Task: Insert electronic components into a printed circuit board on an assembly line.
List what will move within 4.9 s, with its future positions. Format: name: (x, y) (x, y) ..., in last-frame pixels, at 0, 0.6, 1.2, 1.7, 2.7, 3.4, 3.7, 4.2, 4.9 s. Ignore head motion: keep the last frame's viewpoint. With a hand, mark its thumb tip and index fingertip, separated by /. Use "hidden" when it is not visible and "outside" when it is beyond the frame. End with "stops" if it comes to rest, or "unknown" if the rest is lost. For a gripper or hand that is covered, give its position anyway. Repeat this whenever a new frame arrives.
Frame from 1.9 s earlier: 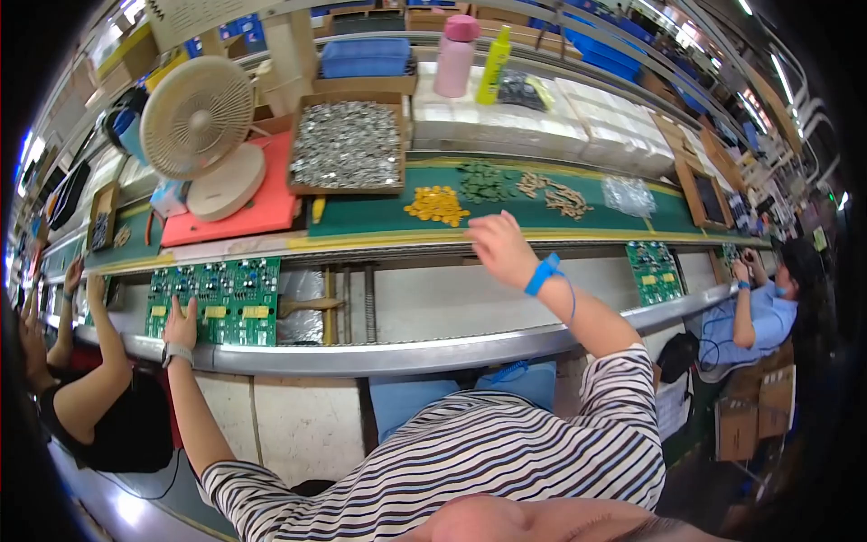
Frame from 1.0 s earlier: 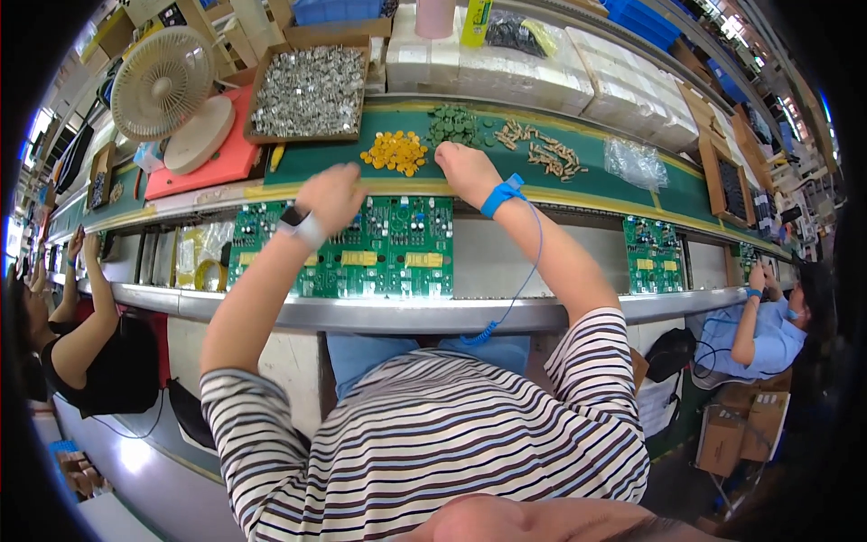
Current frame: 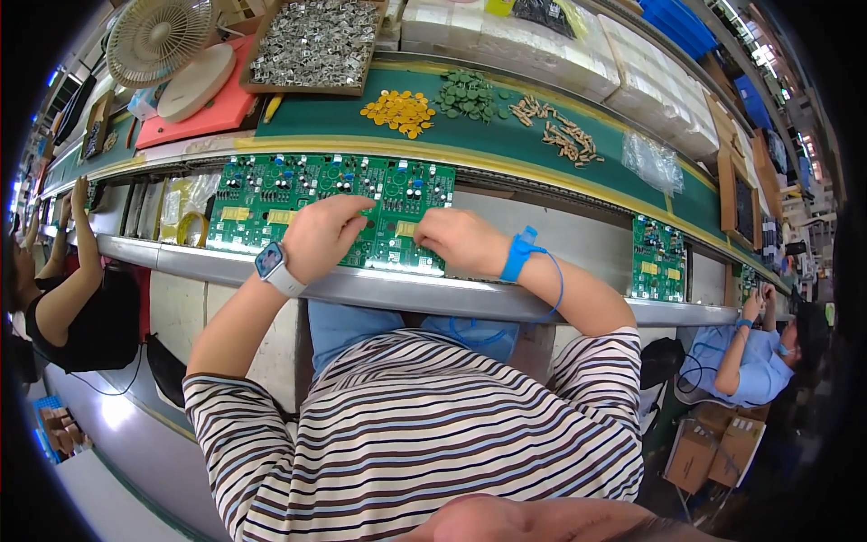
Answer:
left hand: (363, 219)/(369, 208) (350, 225)/(354, 217) (353, 225)/(357, 221) (352, 226)/(356, 222) (354, 226)/(351, 224) (361, 196)/(361, 194) (362, 195)/(361, 191) (364, 199)/(366, 196) (417, 142)/(411, 139)
right hand: (423, 249)/(420, 243) (442, 210)/(442, 205) (449, 213)/(448, 208) (450, 213)/(448, 208) (448, 215)/(444, 209) (444, 219)/(444, 214) (444, 218)/(442, 213) (441, 219)/(442, 215) (482, 119)/(487, 116)

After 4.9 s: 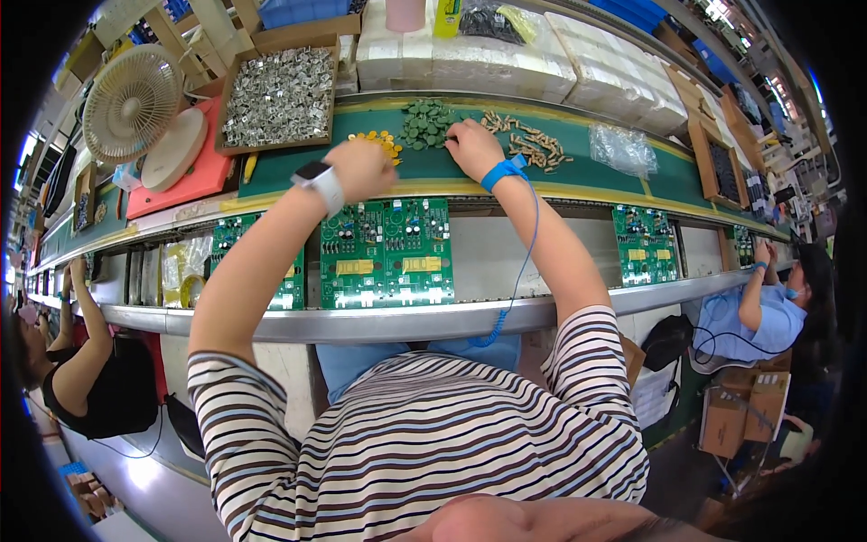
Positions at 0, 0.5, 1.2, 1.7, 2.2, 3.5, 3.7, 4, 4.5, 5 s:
left hand: (389, 178)/(383, 176) (410, 133)/(411, 126) (350, 228)/(354, 224) (346, 287)/(347, 275) (349, 289)/(353, 279) (441, 159)/(443, 153) (469, 141)/(477, 134) (483, 146)/(484, 141) (475, 137)/(485, 129) (466, 128)/(466, 127)
right hand: (448, 143)/(453, 138) (433, 276)/(426, 268) (430, 283)/(424, 282) (433, 283)/(426, 282) (437, 283)/(427, 284) (492, 144)/(490, 143) (498, 153)/(503, 150) (514, 148)/(515, 143) (437, 215)/(439, 208) (425, 215)/(425, 211)

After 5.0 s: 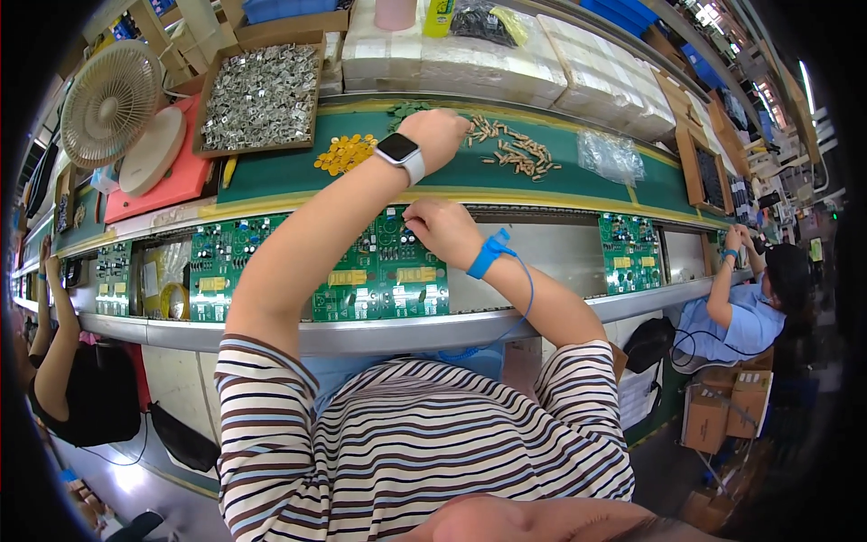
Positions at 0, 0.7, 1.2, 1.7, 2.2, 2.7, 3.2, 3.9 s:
left hand: (455, 133)/(455, 132) (317, 207)/(318, 193) (313, 217)/(314, 209) (330, 231)/(332, 225) (331, 231)/(331, 226) (331, 232)/(331, 228) (331, 229)/(331, 226) (275, 110)/(271, 107)
right hand: (411, 223)/(411, 219) (412, 222)/(412, 219) (414, 222)/(412, 221) (406, 226)/(409, 223) (341, 159)/(340, 153) (288, 127)/(289, 128) (281, 122)/(283, 124) (440, 226)/(437, 216)

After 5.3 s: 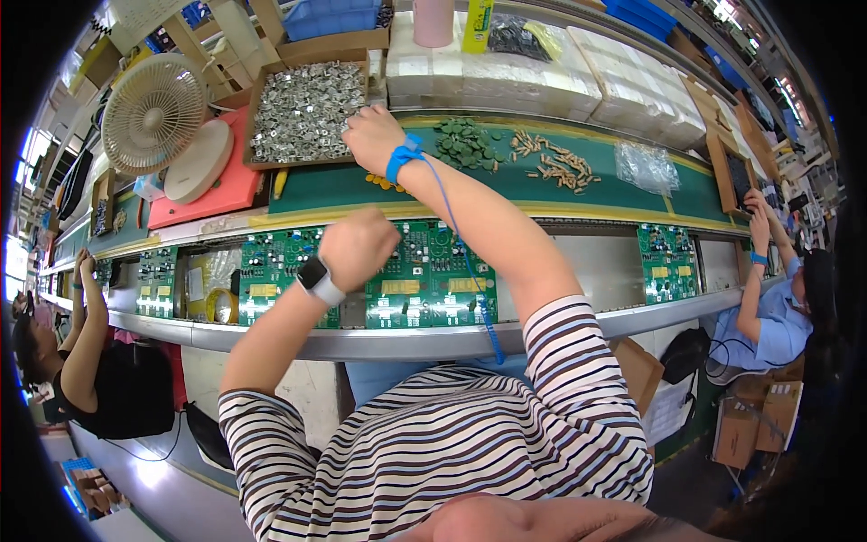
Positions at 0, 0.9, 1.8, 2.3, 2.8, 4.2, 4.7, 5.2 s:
left hand: (388, 235)/(386, 233) (315, 125)/(308, 122) (408, 327)/(409, 321) (365, 238)/(366, 230) (321, 128)/(317, 125) (381, 330)/(384, 321) (440, 322)/(444, 310) (446, 322)/(451, 314)
right hand: (353, 143)/(356, 145) (346, 136)/(350, 135) (347, 136)/(350, 137) (352, 112)/(356, 117) (460, 218)/(449, 220) (480, 325)/(476, 316) (485, 320)/(485, 319) (486, 323)/(486, 317)

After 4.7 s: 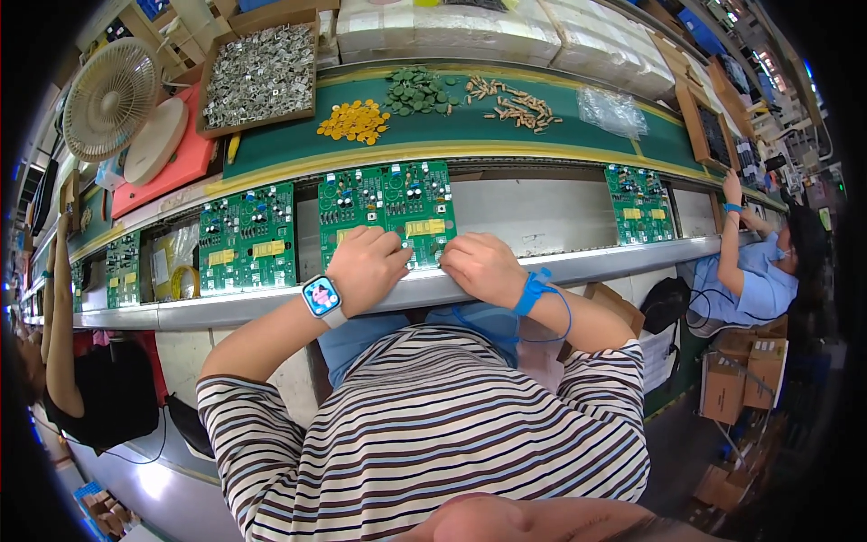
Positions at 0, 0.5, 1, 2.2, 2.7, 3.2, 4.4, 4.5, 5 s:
green printed circuit board: (386, 218) (386, 218) (386, 218) (562, 205) (657, 207) (675, 204) stops
green printed circuit board: (247, 240) (247, 240) (247, 240) (358, 222) (380, 221) stops
green printed circuit board: (639, 205) (639, 205) (639, 205) (640, 207) (696, 209) (707, 206) stops
left hand: (402, 271)/(406, 258) (409, 271)/(414, 263) (409, 273)/(409, 269) (303, 252)/(288, 222) (339, 133)/(333, 128) (335, 132)/(333, 127) (353, 213)/(358, 209) stops
right hand: (450, 267)/(450, 265) (451, 269)/(450, 262) (448, 237)/(447, 228) (512, 241)/(511, 232) (623, 216)/(623, 215) (394, 139)/(391, 134) (437, 200)/(436, 197) stops

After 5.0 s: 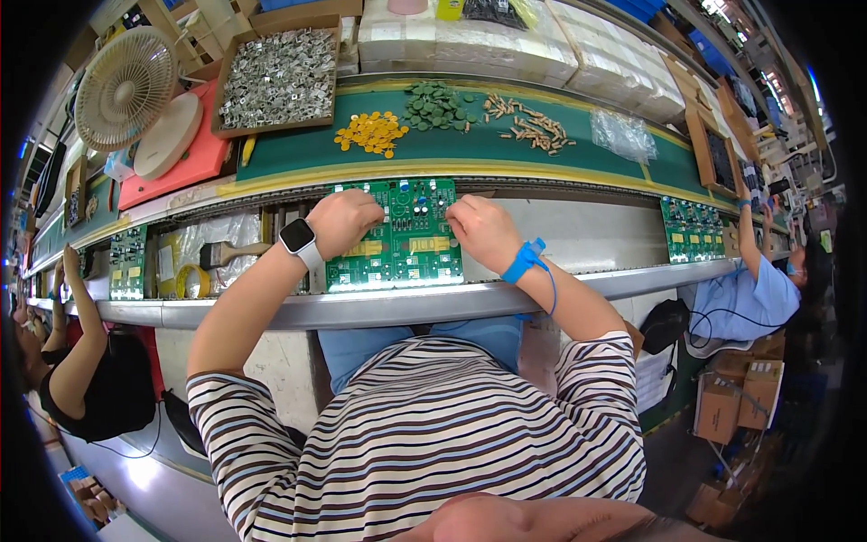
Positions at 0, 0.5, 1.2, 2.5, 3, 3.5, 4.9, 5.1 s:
left hand: (372, 223)/(374, 221) (375, 223)/(376, 220) (379, 217)/(379, 218) (369, 213)/(374, 197) (349, 271)/(351, 255) (357, 275)/(357, 263) stops
right hand: (451, 220)/(453, 218) (453, 222)/(453, 219) (464, 165)/(465, 164) (446, 265)/(439, 255) (444, 269)/(444, 260) (445, 271)/(446, 260) (453, 129)/(447, 114) (448, 131)/(447, 120)

